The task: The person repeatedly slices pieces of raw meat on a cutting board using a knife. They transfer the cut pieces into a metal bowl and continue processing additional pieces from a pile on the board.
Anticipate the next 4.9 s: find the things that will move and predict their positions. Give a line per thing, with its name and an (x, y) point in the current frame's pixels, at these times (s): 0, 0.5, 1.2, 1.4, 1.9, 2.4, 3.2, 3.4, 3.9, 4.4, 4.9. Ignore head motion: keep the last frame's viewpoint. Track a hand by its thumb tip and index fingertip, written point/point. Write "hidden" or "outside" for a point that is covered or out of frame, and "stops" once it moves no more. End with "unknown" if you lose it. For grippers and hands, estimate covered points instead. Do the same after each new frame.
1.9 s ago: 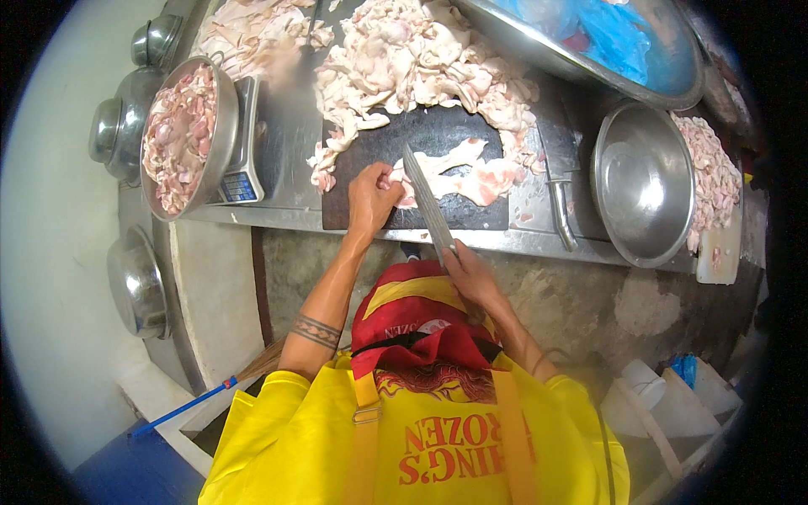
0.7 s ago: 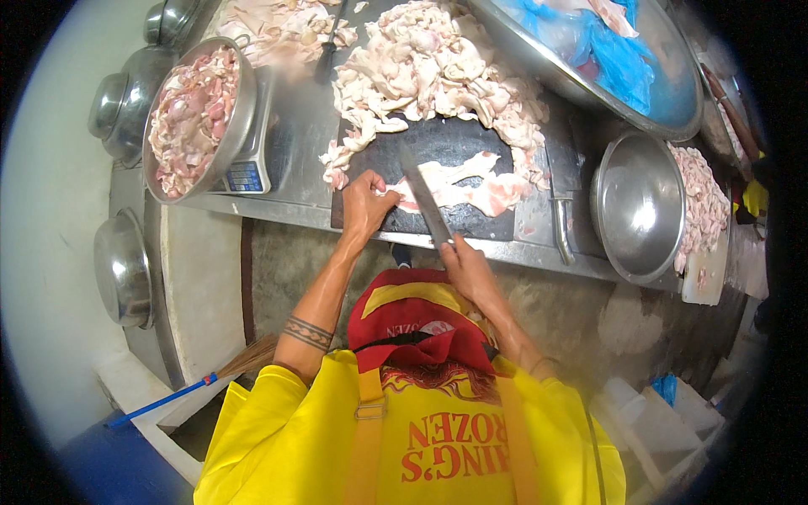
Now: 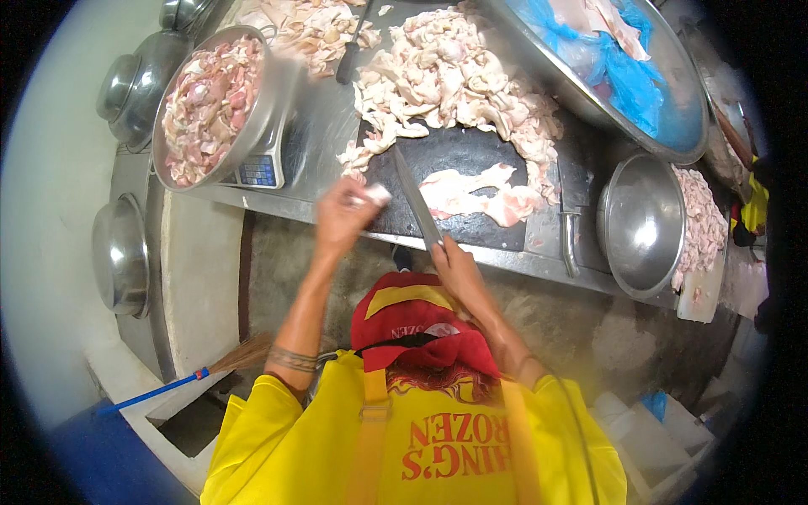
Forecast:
long kitchen knife: (420, 211) (486, 209) (489, 202) (460, 208) (453, 201) (463, 204) (453, 224) (445, 200) (442, 206) (457, 236) (452, 234)
left hand: (370, 197)/(360, 195) (200, 117)/(195, 109) (430, 193)/(425, 185) (412, 196)/(407, 183) (421, 196)/(413, 182) (428, 200)/(428, 184) (426, 200)/(421, 187) (427, 199)/(422, 186) (422, 196)/(419, 184) (430, 201)/(432, 186) (406, 195)/(402, 186)
right hand: (438, 247)/(442, 250) (491, 249)/(491, 250) (493, 240)/(493, 241) (476, 249)/(477, 251) (467, 235)/(468, 237) (473, 242)/(476, 244) (462, 257)/(467, 262) (454, 242)/(459, 245) (450, 246)/(454, 250) (465, 275)/(464, 281) (464, 275)/(465, 277)

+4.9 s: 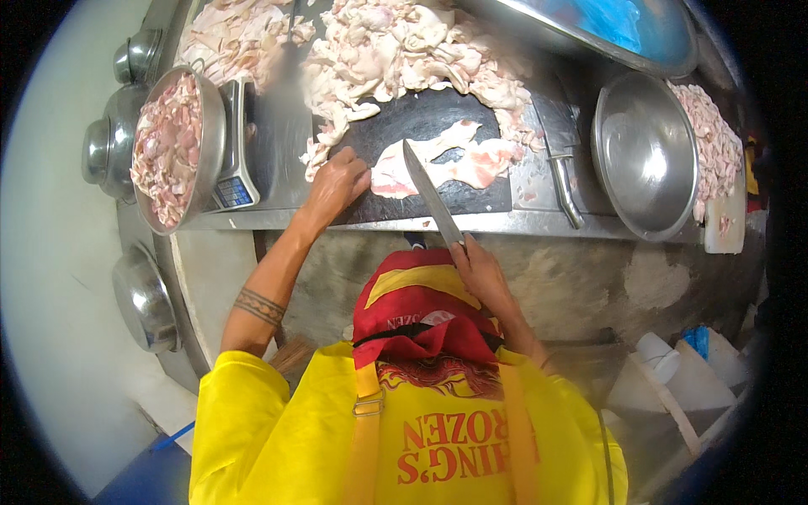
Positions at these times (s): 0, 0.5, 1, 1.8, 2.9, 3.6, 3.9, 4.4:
long kitchen knife: (436, 206) (434, 204) (434, 204) (430, 194) (418, 194) (412, 196) (424, 217) (410, 227)
left hand: (373, 179)/(368, 171) (382, 176)/(383, 170) (340, 156)/(338, 158) (381, 167)/(373, 162) (378, 167)/(374, 161) (390, 188)/(386, 170) (385, 183)/(380, 169) (387, 179)/(383, 170)
right hand: (456, 247)/(461, 248) (457, 240)/(465, 245) (457, 242)/(465, 246) (449, 230)/(454, 235) (439, 227)/(444, 234) (433, 234)/(440, 238) (435, 250)/(441, 253) (410, 259)/(405, 268)

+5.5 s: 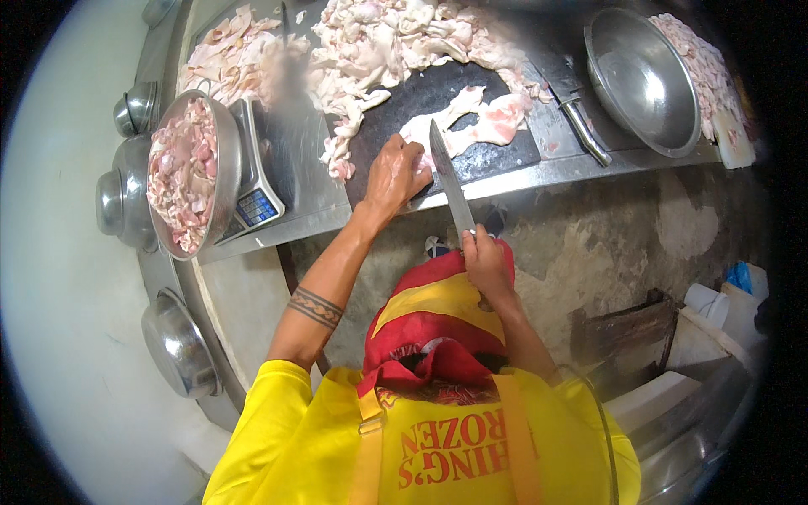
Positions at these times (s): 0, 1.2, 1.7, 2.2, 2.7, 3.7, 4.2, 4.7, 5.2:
long kitchen knife: (454, 193) (425, 185) (421, 170) (422, 167) (423, 187) (419, 171) (420, 194) (416, 188) (412, 190)
left hand: (425, 168)/(419, 152) (408, 159)/(395, 170) (399, 156)/(395, 171) (390, 164)/(387, 177) (409, 159)/(395, 156) (390, 159)/(381, 165) (396, 154)/(384, 156) (386, 157)/(378, 162) (378, 164)/(369, 170)
right hand: (465, 231)/(469, 236) (430, 221)/(431, 227) (424, 208)/(424, 218) (425, 198)/(424, 210) (427, 222)/(428, 232) (421, 204)/(421, 217) (425, 229)/(426, 240) (420, 219)/(423, 230) (421, 221)/(424, 232)

